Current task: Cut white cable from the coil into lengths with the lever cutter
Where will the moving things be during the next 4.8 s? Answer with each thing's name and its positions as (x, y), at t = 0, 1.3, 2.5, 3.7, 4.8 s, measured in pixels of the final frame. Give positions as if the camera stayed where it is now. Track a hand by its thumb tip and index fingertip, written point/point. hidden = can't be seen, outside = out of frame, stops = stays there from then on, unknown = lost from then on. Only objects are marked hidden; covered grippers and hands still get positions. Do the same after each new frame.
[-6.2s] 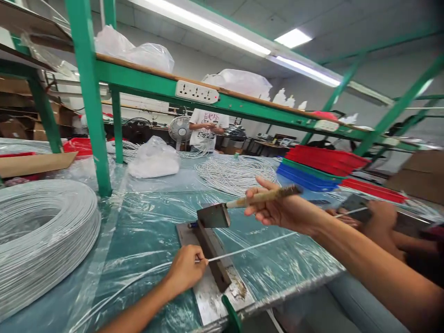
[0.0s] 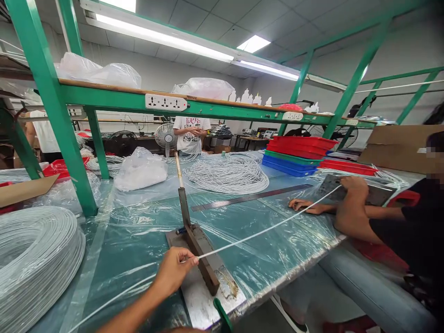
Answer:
cutter lever with yellowish handle: (181, 183) (204, 195) (229, 262) (231, 266) (182, 182)
white cable strand: (189, 260) (194, 261) (195, 260) (195, 255) (175, 260)
left hand: (196, 257)/(195, 266) (201, 256)/(189, 267) (200, 256)/(190, 265) (203, 251)/(190, 262) (175, 257)/(172, 284)
right hand: (108, 261)/(99, 267) (221, 165)/(208, 182) (246, 302)/(240, 298) (252, 308)/(238, 278) (170, 169)/(171, 165)

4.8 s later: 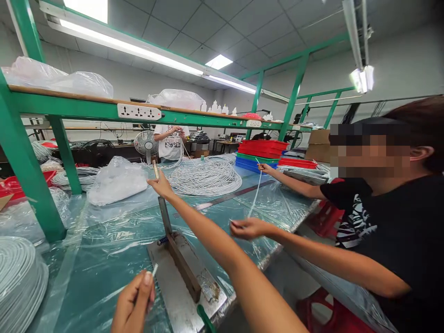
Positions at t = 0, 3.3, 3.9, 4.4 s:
cutter lever with yellowish handle: (160, 191) (159, 192) (160, 192) (173, 195)
white cable strand: (152, 276) (169, 274) (173, 276) (174, 270)
left hand: (151, 273)/(150, 303) (179, 272)/(179, 268) (179, 272)/(177, 281) (181, 265)/(172, 277)

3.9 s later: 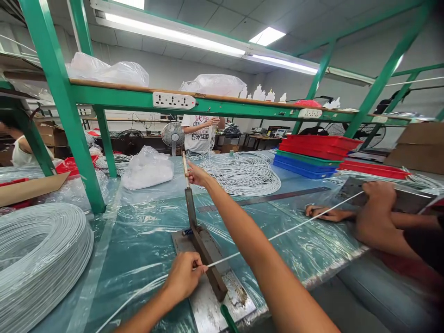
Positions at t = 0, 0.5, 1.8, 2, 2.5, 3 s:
cutter lever with yellowish handle: (187, 183) (203, 188) (240, 292) (236, 257) (193, 181) (190, 183)
white cable strand: (198, 268) (200, 263) (197, 259) (192, 256) (207, 284) (167, 241)
left hand: (205, 266)/(202, 275) (207, 260)/(197, 269) (206, 254)/(192, 262) (203, 253)/(194, 263) (207, 281)/(205, 309) (171, 243)/(174, 267)
right hand: (186, 162)/(183, 168) (213, 159)/(203, 171) outside/(244, 316) (260, 286)/(243, 259) (201, 151)/(190, 162) (178, 202)/(171, 192)

